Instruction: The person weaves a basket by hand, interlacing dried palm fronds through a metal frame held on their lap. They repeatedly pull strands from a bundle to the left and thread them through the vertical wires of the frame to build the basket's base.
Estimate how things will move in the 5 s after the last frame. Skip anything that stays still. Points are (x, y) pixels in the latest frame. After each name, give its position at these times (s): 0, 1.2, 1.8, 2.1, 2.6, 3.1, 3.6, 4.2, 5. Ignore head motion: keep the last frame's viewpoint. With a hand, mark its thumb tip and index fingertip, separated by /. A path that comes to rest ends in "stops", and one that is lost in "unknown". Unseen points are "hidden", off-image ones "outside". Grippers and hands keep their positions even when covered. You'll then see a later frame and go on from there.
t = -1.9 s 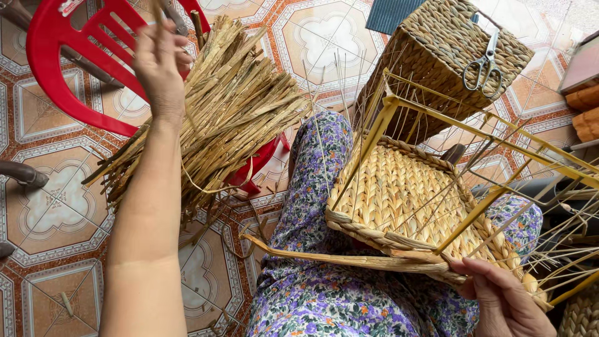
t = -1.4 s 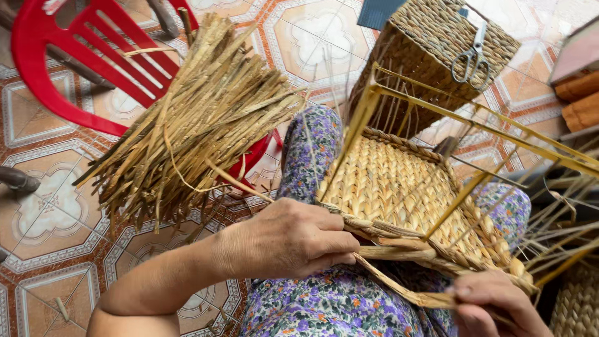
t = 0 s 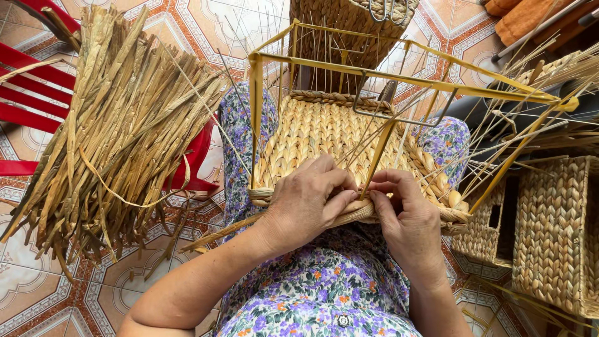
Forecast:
long dried palm strand: (234, 227) (210, 178) (227, 133) (261, 138) (226, 156) (204, 202) (222, 207) (246, 92) (196, 103)
shorter dried palm strand: hidden hidden (226, 219) (219, 225) (355, 246) (330, 214) (158, 212) (177, 250) (304, 218)
left hand: (354, 195)/(346, 188) (332, 231)/(322, 218) (331, 194)/(338, 163) (341, 181)/(350, 173) (328, 205)/(326, 176) (316, 209)/(304, 199) (317, 215)/(327, 204) (330, 194)/(341, 185) (300, 199)/(259, 158)
right hand: (375, 192)/(379, 176) (351, 198)/(350, 187) (358, 199)/(361, 189) (364, 195)/(363, 182) (343, 201)/(340, 183) (349, 192)/(353, 186) (338, 220)/(342, 196) (343, 201)/(344, 191) (335, 198)/(326, 184)

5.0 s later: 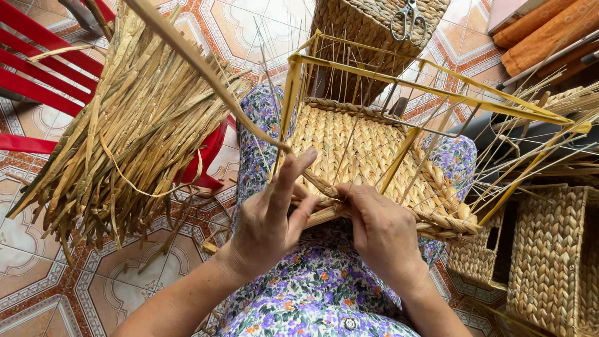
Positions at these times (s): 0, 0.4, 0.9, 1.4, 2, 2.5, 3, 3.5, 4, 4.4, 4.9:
long dried palm strand: (229, 98) (317, 214) (187, 183) (217, 139) (199, 170) (216, 203) (237, 193) (344, 86) (202, 236) (188, 198) (289, 199)
shorter dried palm strand: (318, 218) (179, 125) (164, 171) (164, 244) (308, 224) (313, 221) (151, 175) (152, 174) (154, 174) (161, 176) (169, 178)
left hand: (318, 198)/(289, 154) (311, 211)/(298, 190) (297, 205)/(308, 187) (331, 197)/(333, 194) (302, 208)/(297, 176) (299, 242)/(291, 215) (276, 240)/(259, 219) (333, 177)/(331, 179) (305, 208)/(303, 200) (295, 228)/(300, 188) (269, 204)/(276, 186)
right hand: (349, 201)/(342, 187) (349, 191)/(350, 180) (332, 205)/(334, 185) (350, 193)/(346, 181) (332, 201)/(331, 187) (354, 192)/(358, 184) (318, 198)/(316, 187) (342, 198)/(342, 188) (319, 190)/(318, 181) (327, 187)/(325, 178) (314, 210)/(321, 178)

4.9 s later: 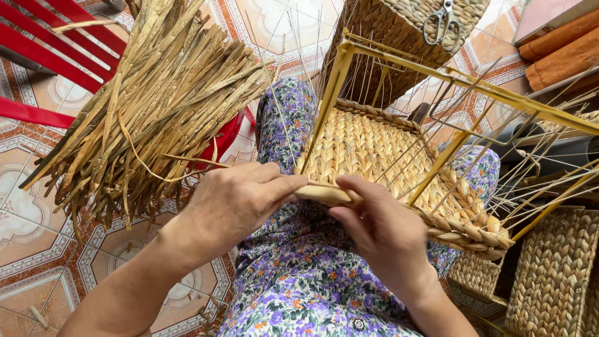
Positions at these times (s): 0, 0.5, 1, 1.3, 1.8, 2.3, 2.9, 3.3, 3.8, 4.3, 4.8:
woven basket with yellow metal frame: (412, 154) (410, 160) (409, 158) (410, 159) (413, 160) (410, 158) (409, 159) (409, 161) (407, 157) (411, 161) (433, 141)
long dried palm strand: (314, 193) (324, 190) (207, 90) (252, 150) (246, 151) (238, 162) (282, 187) (267, 197) (268, 201) (303, 177) (305, 132)
shorter dried palm strand: (197, 160) (229, 135) (223, 157) (211, 175) (191, 205) (191, 207) (321, 85) (328, 115) (239, 152) (276, 148) (323, 144)
left hand: (292, 196)/(300, 179) (315, 189)/(317, 190) (323, 191)/(313, 184) (326, 156)/(331, 159) (295, 189)/(291, 143) (292, 197)/(301, 182) (290, 159)/(304, 152) (302, 153)/(322, 144) (250, 162)/(269, 164) (300, 169)/(294, 162) (258, 99)/(273, 99)
right hand: (338, 206)/(349, 175) (335, 188)/(333, 181) (342, 184)/(342, 173) (347, 178)/(349, 165) (322, 191)/(323, 176) (343, 174)/(350, 170) (320, 177)/(334, 157) (310, 173)/(310, 169) (320, 173)/(318, 147) (319, 177)/(315, 148) (410, 157)/(428, 135)

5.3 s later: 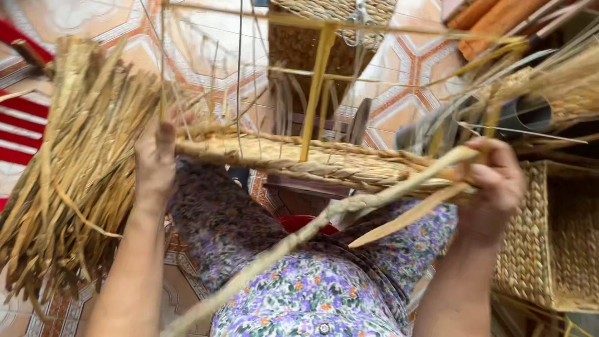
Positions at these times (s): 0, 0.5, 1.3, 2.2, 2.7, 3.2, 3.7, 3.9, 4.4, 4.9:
woven basket with yellow metal frame: (318, 136) (296, 153) (293, 151) (295, 151) (291, 152) (294, 152) stops
long dried palm strand: (309, 229) (326, 208) (330, 203) (397, 107) (309, 149) (311, 211) (369, 195) (402, 178) (234, 222) hidden
shorter dried palm strand: (407, 217) (381, 209) (374, 218) (381, 223) (406, 189) (393, 206) (381, 221) (391, 216) (387, 155) (406, 150)
left hand: (165, 123)/(177, 101) (200, 156)/(175, 137) (397, 164)/(400, 170) (398, 171)/(411, 147) (392, 198)/(388, 185) (375, 235)/(376, 210) (342, 218)/(368, 196) (401, 206)/(426, 193) (388, 180)/(387, 177) (390, 175)/(388, 172)
right hand: (484, 173)/(477, 149) (428, 170)/(430, 154) (422, 180)/(418, 172) (414, 183)/(407, 169) (413, 174)/(415, 169) (413, 173)/(417, 170) (411, 175)/(413, 170) (430, 170)/(430, 156) (406, 180)/(403, 171) (407, 178)/(404, 172)

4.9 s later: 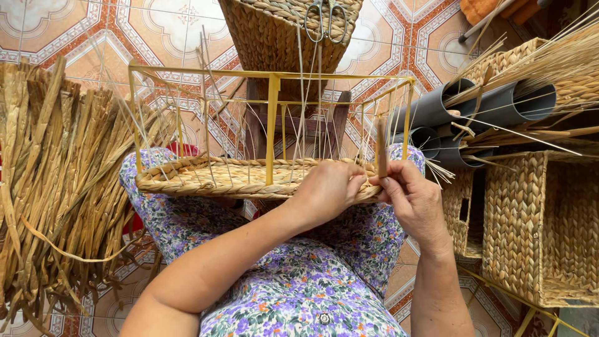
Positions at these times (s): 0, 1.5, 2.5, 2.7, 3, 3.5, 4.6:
woven basket with yellow metal frame: (271, 157) (285, 158) (268, 163) (268, 163) (268, 163) (262, 163) (263, 165)
long dried palm strand: hidden (299, 235) (310, 229) (310, 229) (310, 229) hidden hidden
shorter dried palm strand: (381, 150) (334, 218) (326, 197) (326, 197) (326, 197) hidden hidden
dried palm strand with thin reddish tip: hidden hidden (203, 188) (249, 247) (217, 233) (231, 227) (236, 224)
left hand: (366, 177)/(365, 173) (60, 164)/(59, 161) (119, 215)/(123, 203) (223, 251)/(223, 234) (332, 263)/(345, 217) (367, 214)/(370, 194) (368, 208)/(359, 194)
right hand: (385, 178)/(382, 171) (386, 202)/(390, 202) (400, 232)/(405, 202) (357, 269)/(362, 238) (345, 243)/(344, 234) (376, 200)/(378, 187) (374, 192)/(377, 188)

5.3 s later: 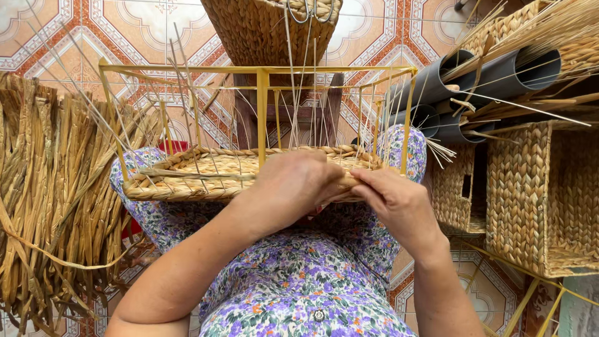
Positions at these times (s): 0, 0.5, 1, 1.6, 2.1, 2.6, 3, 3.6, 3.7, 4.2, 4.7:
woven basket with yellow metal frame: (264, 154) (267, 154) (265, 154) (265, 153) (265, 158) (266, 155) (271, 155) (270, 154) (273, 153) (278, 151) (278, 149)
dried palm strand with thin reddish tip: (234, 176) (313, 104) (244, 169) (227, 223) (249, 135) (167, 202) (332, 192) (127, 209) (101, 190) (168, 214) (191, 262)
left hand: (343, 187)/(340, 173) (355, 163)/(359, 169) (321, 188)/(323, 172) (325, 195)/(326, 183) (347, 170)/(335, 173) (323, 184)/(319, 149) (342, 205)/(315, 182) (292, 192)/(284, 181) (261, 180)/(247, 169) (338, 150)/(335, 151) (293, 187)/(293, 178)
right hand: (357, 187)/(357, 167) (372, 173)/(371, 163) (362, 179)/(353, 169) (356, 183)/(353, 164) (353, 173)/(349, 165) (345, 175)/(341, 162) (349, 168)/(349, 160) (331, 188)/(329, 173) (330, 183)/(333, 172) (351, 170)/(349, 163) (337, 182)/(332, 170)

